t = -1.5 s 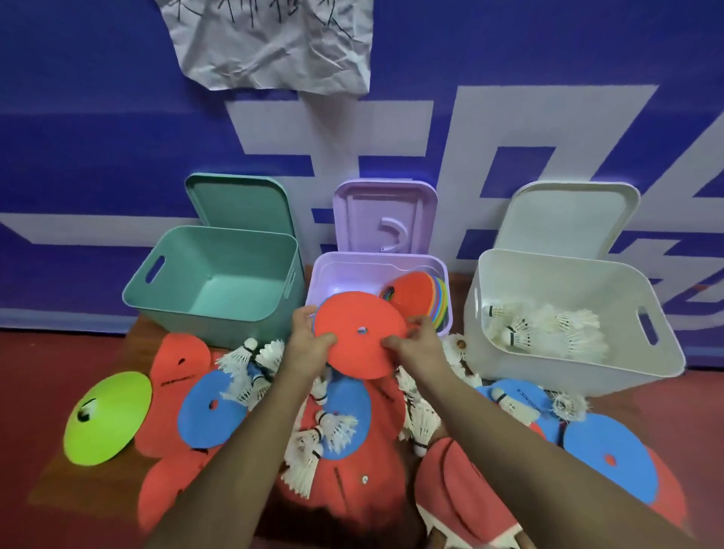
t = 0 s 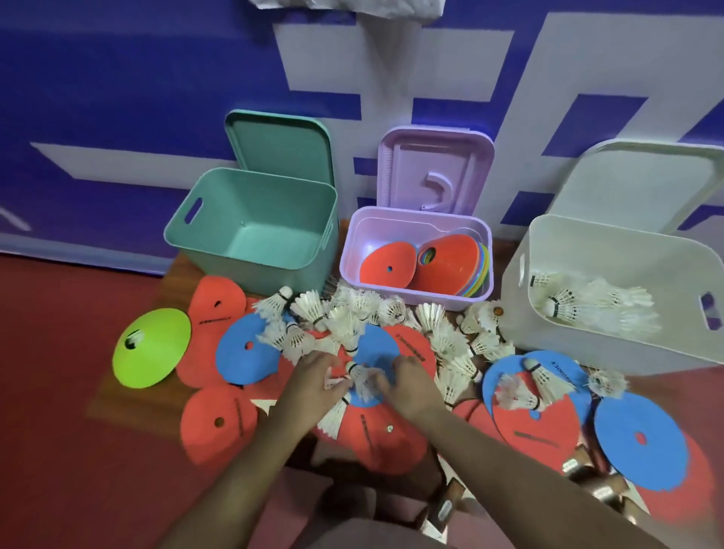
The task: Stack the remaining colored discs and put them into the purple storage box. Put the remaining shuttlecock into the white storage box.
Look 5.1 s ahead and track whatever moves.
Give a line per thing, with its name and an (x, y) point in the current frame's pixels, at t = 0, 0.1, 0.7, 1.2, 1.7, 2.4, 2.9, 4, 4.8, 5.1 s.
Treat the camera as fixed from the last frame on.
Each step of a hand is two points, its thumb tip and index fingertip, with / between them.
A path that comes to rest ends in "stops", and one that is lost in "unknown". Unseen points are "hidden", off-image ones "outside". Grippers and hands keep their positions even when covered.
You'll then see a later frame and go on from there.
bunch of white shuttlecocks: (337, 379) (339, 390) (324, 378) (304, 394) (308, 354) (281, 349) (282, 344) (259, 351) (224, 326) (247, 325)
white feather shuttlecock: (364, 379) (365, 381) (365, 369) (365, 356) (335, 337) hidden hidden hidden hidden hidden
white feather shuttlecock: (334, 419) (334, 419) (334, 419) (334, 419) (334, 419) (334, 419) (334, 419) (272, 342) hidden hidden
left hand: (347, 382)/(341, 368) (354, 401)/(340, 372) (331, 389)/(320, 372) (297, 396)/(301, 385) (305, 362)/(301, 336) (297, 370)/(303, 335) (288, 364)/(292, 330) (260, 374)/(268, 336) (224, 355)/(229, 328) (247, 353)/(247, 328)
right hand: (375, 371)/(388, 372) (368, 375)/(377, 384) (380, 356)/(381, 375) (378, 358)/(384, 369) (338, 346)/(341, 354) (300, 346)/(303, 352) (323, 389)/(346, 397) (252, 348)/(272, 322) (311, 374)/(312, 383) (324, 343)/(326, 352)

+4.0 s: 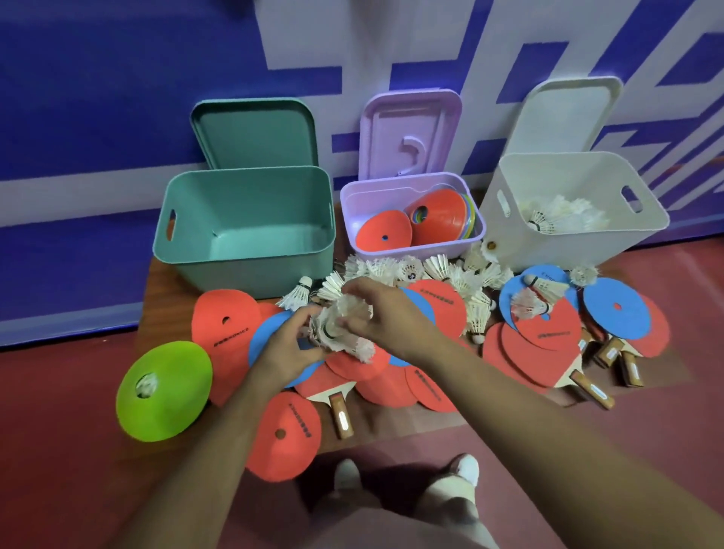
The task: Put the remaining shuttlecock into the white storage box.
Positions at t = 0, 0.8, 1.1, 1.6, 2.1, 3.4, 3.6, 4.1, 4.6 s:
bunch of white shuttlecocks: (342, 325) (281, 321) (302, 313) (317, 301) (303, 297) (563, 203) (612, 190) (587, 173) (612, 188)
left hand: (333, 355)/(329, 316) (287, 351)/(277, 326) (305, 343)/(298, 320) (326, 331)/(318, 308) (302, 334)/(295, 305) (538, 244)/(520, 228) (580, 223)/(567, 201) (560, 183)/(553, 159) (560, 232)/(561, 224)
right hand: (339, 322)/(344, 294) (364, 346)/(371, 353) (384, 305)/(392, 311) (327, 289)/(330, 287) (384, 331)/(388, 322) (603, 165)/(589, 194) (643, 161)/(636, 188) (607, 180)/(605, 172) (628, 228)/(620, 217)

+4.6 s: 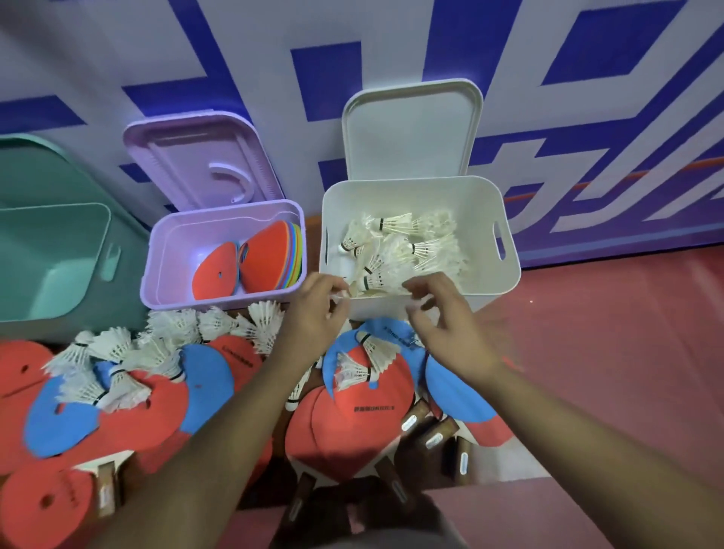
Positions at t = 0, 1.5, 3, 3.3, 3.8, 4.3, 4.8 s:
white feather shuttlecock: (378, 350) (309, 319) hidden hidden hidden hidden hidden
white feather shuttlecock: (354, 372) (354, 372) (339, 375) (341, 327) (312, 315) hidden hidden
bunch of white shuttlecocks: hidden (270, 329) (287, 340) (282, 337) (297, 342) (332, 353) (343, 340)
left hand: (343, 301)/(345, 291) (264, 342)/(266, 338) (269, 369)/(265, 347) (266, 361)/(257, 336) (292, 382)/(286, 353) (325, 394)/(326, 357) (330, 382)/(328, 349)
right hand: (410, 307)/(404, 290) (302, 327)/(320, 297) (345, 381)/(350, 370) (337, 339)/(365, 345) (307, 328)/(329, 337) (348, 321)/(349, 297) (405, 351)/(404, 347)

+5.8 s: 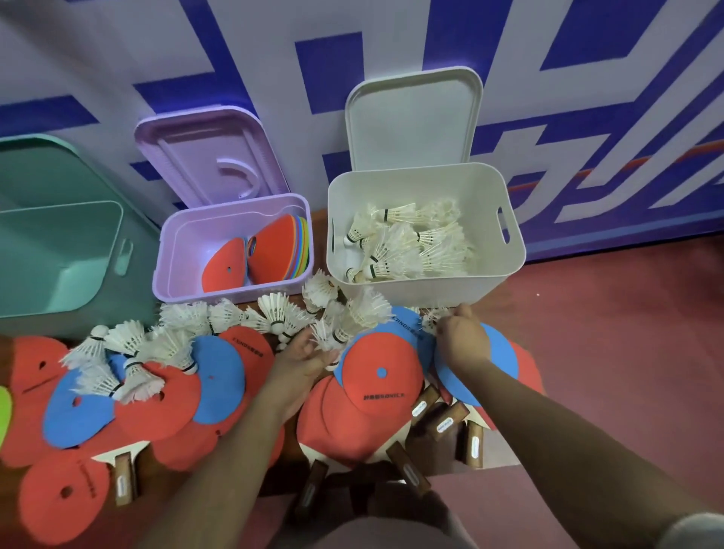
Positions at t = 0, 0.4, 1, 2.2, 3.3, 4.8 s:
bunch of white shuttlecocks: (351, 317) (347, 317) (361, 264) (405, 253) hidden hidden
red flat disc: (381, 372) (381, 372) (381, 372) (381, 372) (374, 350) (466, 365)
blue flat disc: (356, 345) (356, 345) (356, 345) (356, 345) (368, 385) (445, 402)
blue flat disc: (486, 362) (486, 362) (486, 362) (486, 362) (486, 362) (505, 350)
left hand: (341, 359)/(336, 331) (334, 357)/(329, 331) (338, 310)/(329, 278) (358, 273)/(360, 257) (341, 349)/(340, 346) (447, 358)/(442, 338)
right hand: (450, 334)/(447, 334) (436, 314)/(433, 314) (404, 249)/(408, 255) (441, 255)/(453, 239) (406, 348)/(406, 345) (502, 377)/(510, 370)

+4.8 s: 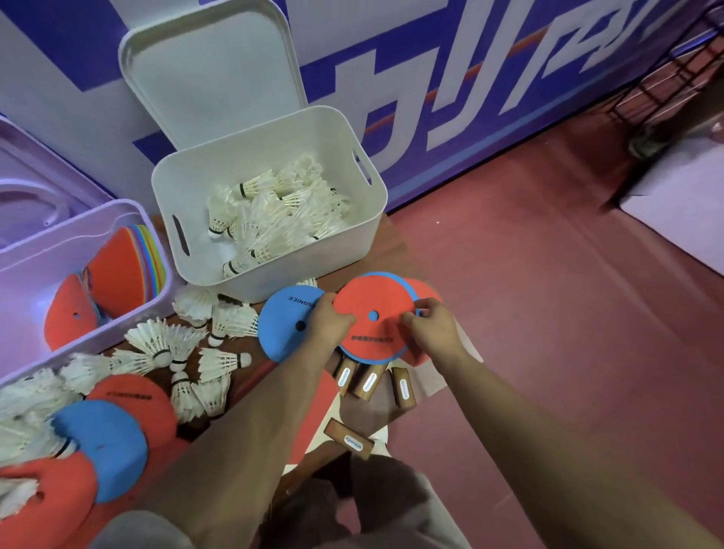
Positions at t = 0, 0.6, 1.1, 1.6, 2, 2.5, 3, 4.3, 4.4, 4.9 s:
red flat disc: (373, 317) (310, 329) (301, 329) (216, 350) (74, 340) (52, 295) (55, 313) stops
blue flat disc: (402, 290) (301, 287) (289, 285) (233, 401) (103, 395) (57, 248) (79, 289) stops
blue flat disc: (292, 324) (264, 306) hidden hidden hidden hidden hidden hidden hidden hidden
left hand: (352, 318)/(344, 300) (288, 337)/(280, 334) (276, 341)/(270, 329) (179, 356)/(162, 338) (6, 370)/outside outside/(5, 307) outside outside outside outside
right hand: (406, 316)/(413, 306) (345, 318)/(342, 317) (327, 311)/(329, 312) (221, 347)/(227, 316) (92, 340)/(73, 300) (58, 299)/(50, 273) (30, 343)/(28, 339) (53, 534)/(23, 530) (70, 518)/(53, 522) outside/(69, 520)

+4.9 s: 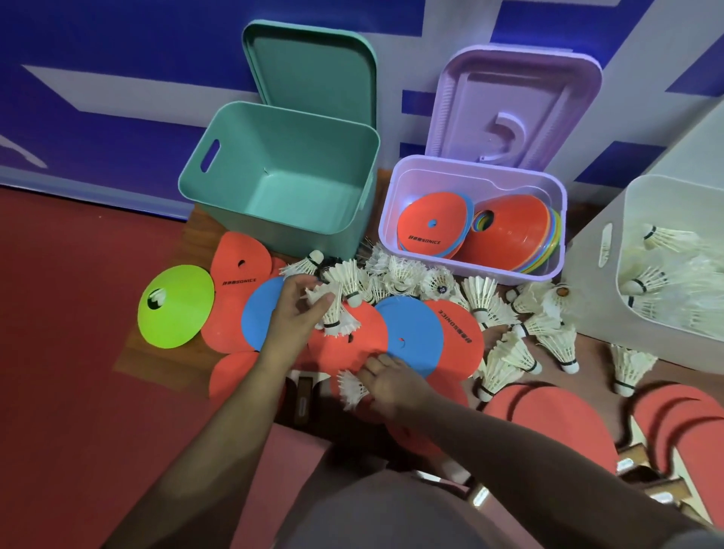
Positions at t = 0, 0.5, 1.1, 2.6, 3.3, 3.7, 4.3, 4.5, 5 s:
bunch of white shuttlecocks: (322, 299) (328, 317) (485, 340) (483, 306) (467, 302) (545, 294) outside outside (717, 285)
white feather shuttlecock: (353, 388) (410, 336) hidden hidden hidden hidden hidden hidden hidden
left hand: (332, 296)/(319, 283) (340, 318)/(320, 297) (468, 375)/(468, 332) (464, 343)/(467, 300) (448, 336)/(454, 300) (498, 333)/(510, 287) outside (708, 313)/(704, 269) (692, 302)/(685, 251)
right hand: (364, 396)/(360, 372) (418, 357)/(413, 307) (489, 369)/(478, 346) (527, 319)/(528, 303) (550, 350)/(553, 360) (616, 298)/(607, 302) outside outside outside

